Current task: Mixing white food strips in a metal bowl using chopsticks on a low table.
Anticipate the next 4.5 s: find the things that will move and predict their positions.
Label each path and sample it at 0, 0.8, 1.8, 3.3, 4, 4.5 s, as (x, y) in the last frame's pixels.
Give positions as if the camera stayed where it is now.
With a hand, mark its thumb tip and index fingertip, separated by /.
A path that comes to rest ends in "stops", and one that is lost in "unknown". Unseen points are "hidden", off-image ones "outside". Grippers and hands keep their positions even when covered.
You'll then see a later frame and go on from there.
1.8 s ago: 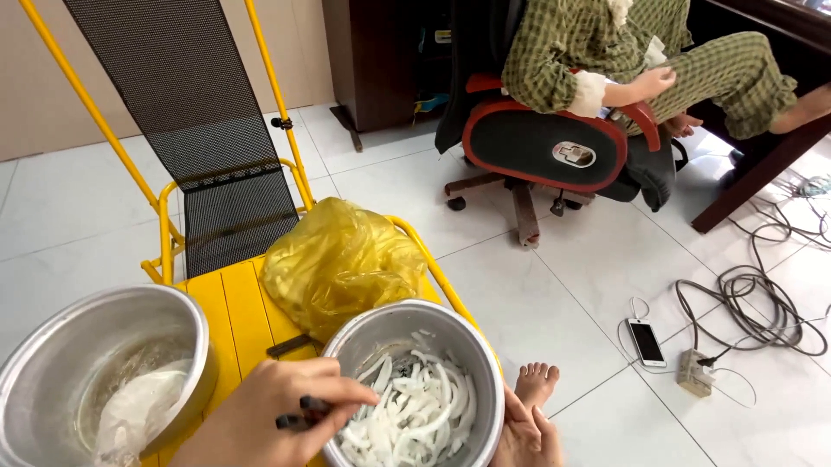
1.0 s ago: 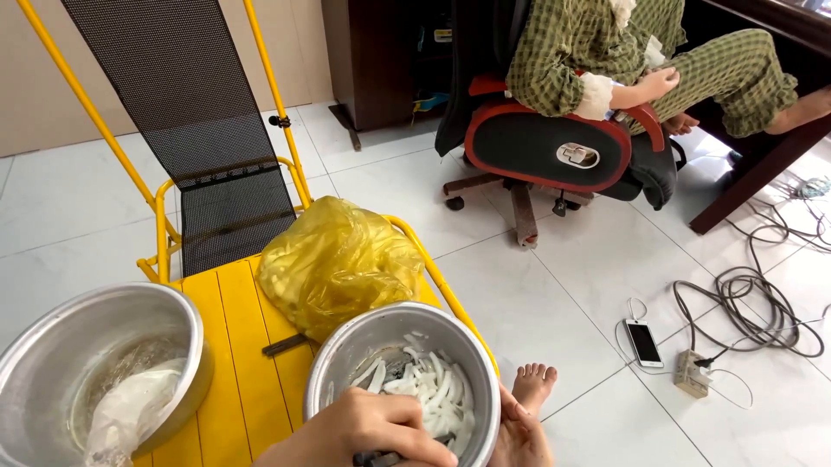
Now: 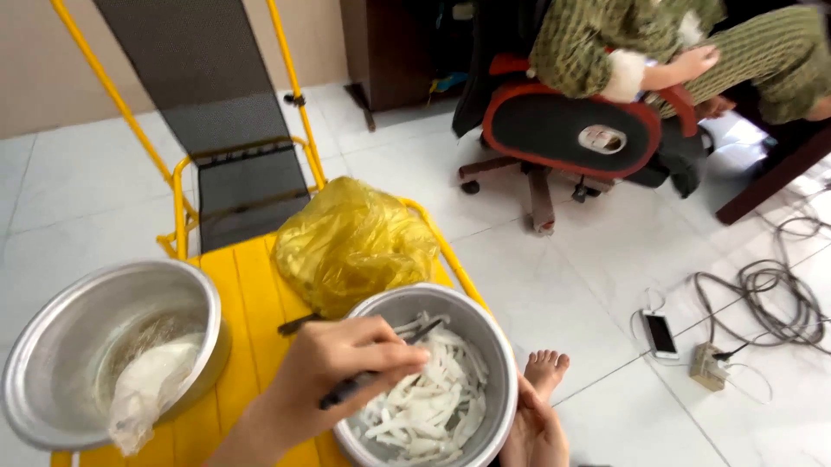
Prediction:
pair of black chopsticks: (380, 365) (371, 441) (359, 425) (376, 457) (355, 378) (385, 395)
left hand: (416, 367)/(430, 359) (415, 456)/(445, 446) (428, 430)/(438, 397) (419, 453)/(441, 462) (380, 341)/(412, 335) (418, 387)/(440, 380)
right hand: (538, 400)/(556, 352) (534, 399)/(515, 379) stops

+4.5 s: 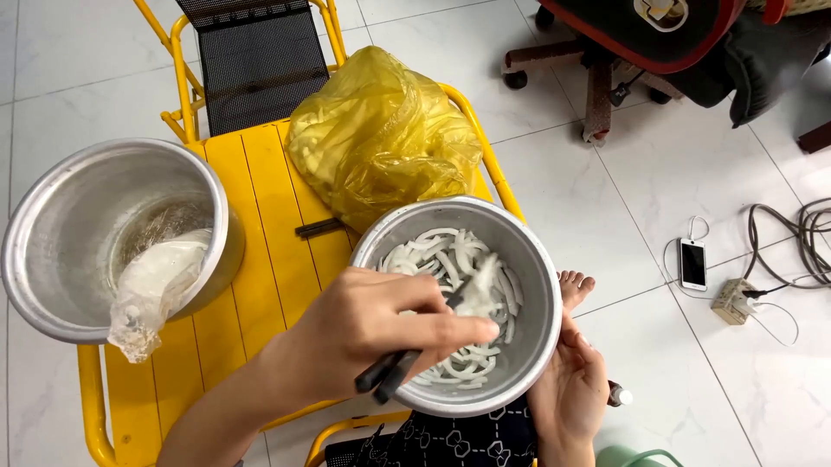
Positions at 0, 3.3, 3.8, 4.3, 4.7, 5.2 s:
pair of black chopsticks: (419, 337) (385, 360) (383, 358) (380, 324) (393, 270) (427, 276)
left hand: (459, 330)/(491, 330) (459, 348)/(475, 350) (448, 339)/(470, 341) (439, 311)/(462, 295) (431, 250)/(444, 234) (466, 275)/(479, 252)

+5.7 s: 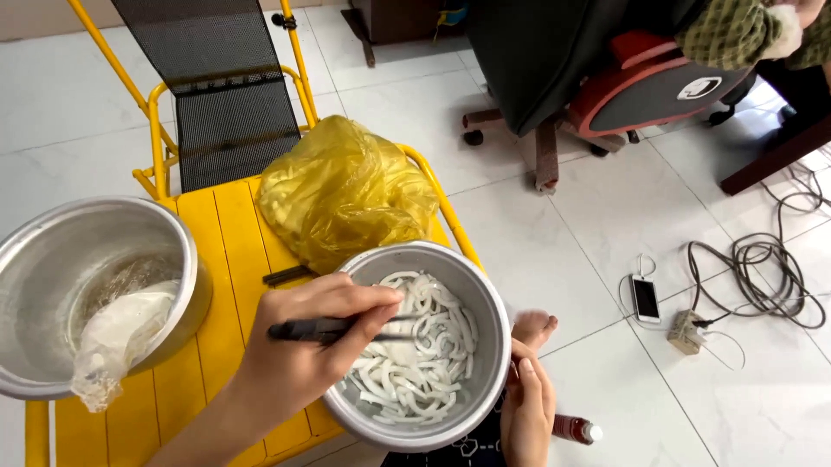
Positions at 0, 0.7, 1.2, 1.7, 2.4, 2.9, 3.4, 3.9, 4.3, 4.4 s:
pair of black chopsticks: (348, 330) (408, 353) (356, 359) (381, 325) (375, 314) (311, 346) (366, 312) (312, 313) (373, 320) (374, 314)
left hand: (393, 315)/(403, 303) (455, 354)/(459, 339) (417, 350)/(417, 340) (428, 317)/(430, 299) (421, 305)/(423, 287) (367, 334)/(375, 311) (413, 303)/(416, 282) (358, 297)/(361, 278) (420, 326)/(424, 304) (419, 313)/(421, 290)

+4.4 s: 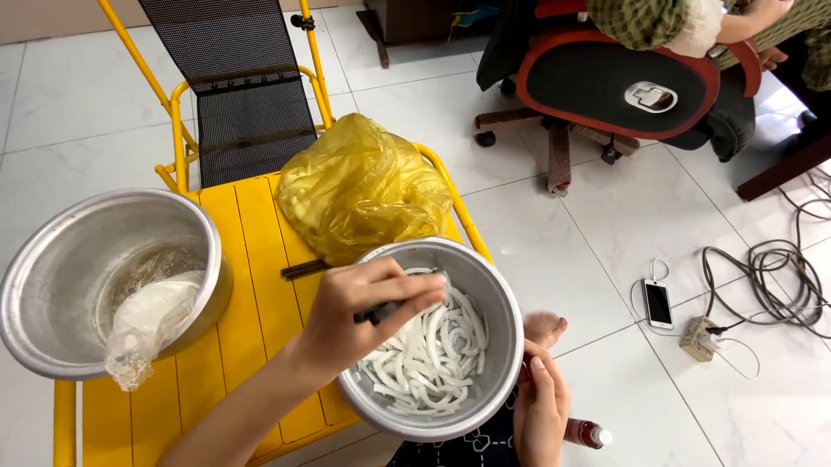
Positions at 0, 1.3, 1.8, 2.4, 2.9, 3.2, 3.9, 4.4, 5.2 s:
pair of black chopsticks: (393, 304) (380, 299) (380, 310) (346, 311) (386, 298) (362, 294) (372, 280) (355, 283) (324, 316)
left hand: (437, 304)/(440, 282) (421, 294)/(423, 276) (428, 309)/(430, 289) (394, 301)/(397, 284) (426, 294)/(428, 277) (404, 286)/(405, 266) (409, 265)/(407, 250) (394, 272)/(396, 256) (376, 309)/(383, 281)

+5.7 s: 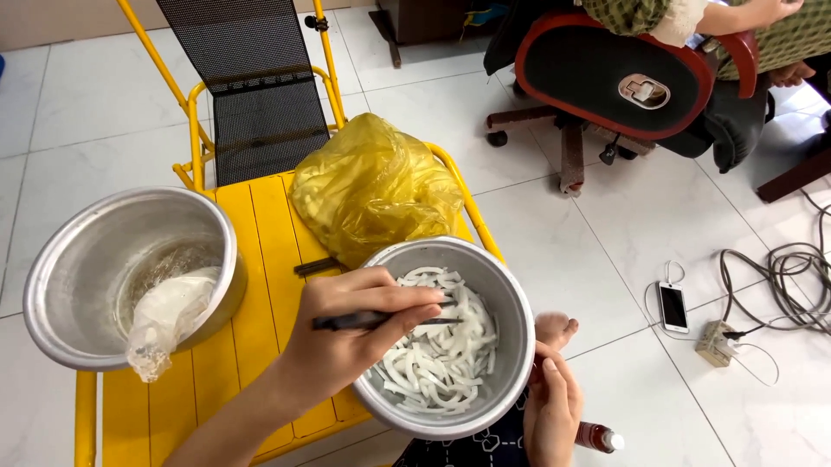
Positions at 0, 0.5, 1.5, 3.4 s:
pair of black chopsticks: (384, 318) (356, 325) (402, 327) (468, 418)
left hand: (433, 316)/(440, 294) (405, 316)/(419, 299) (458, 348)/(451, 330) (473, 451)/(490, 355)
right hand: (548, 363)/(527, 343) (549, 362)/(529, 344) (492, 390)/(527, 334) (476, 419)/(443, 395)

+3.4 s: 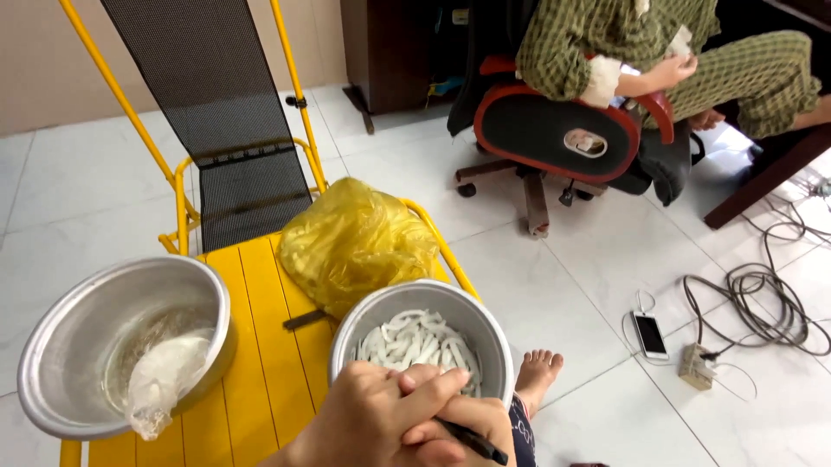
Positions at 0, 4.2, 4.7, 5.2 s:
pair of black chopsticks: (448, 425) (464, 452) (361, 391) (373, 412)
left hand: (454, 451)/(463, 371) (490, 441)/(505, 409) (405, 400)/(405, 394) (407, 438)/(414, 429)
right hand: (449, 411)/(425, 407) (483, 434)/(472, 447) (545, 383)/(565, 350) (561, 373)/(529, 342)

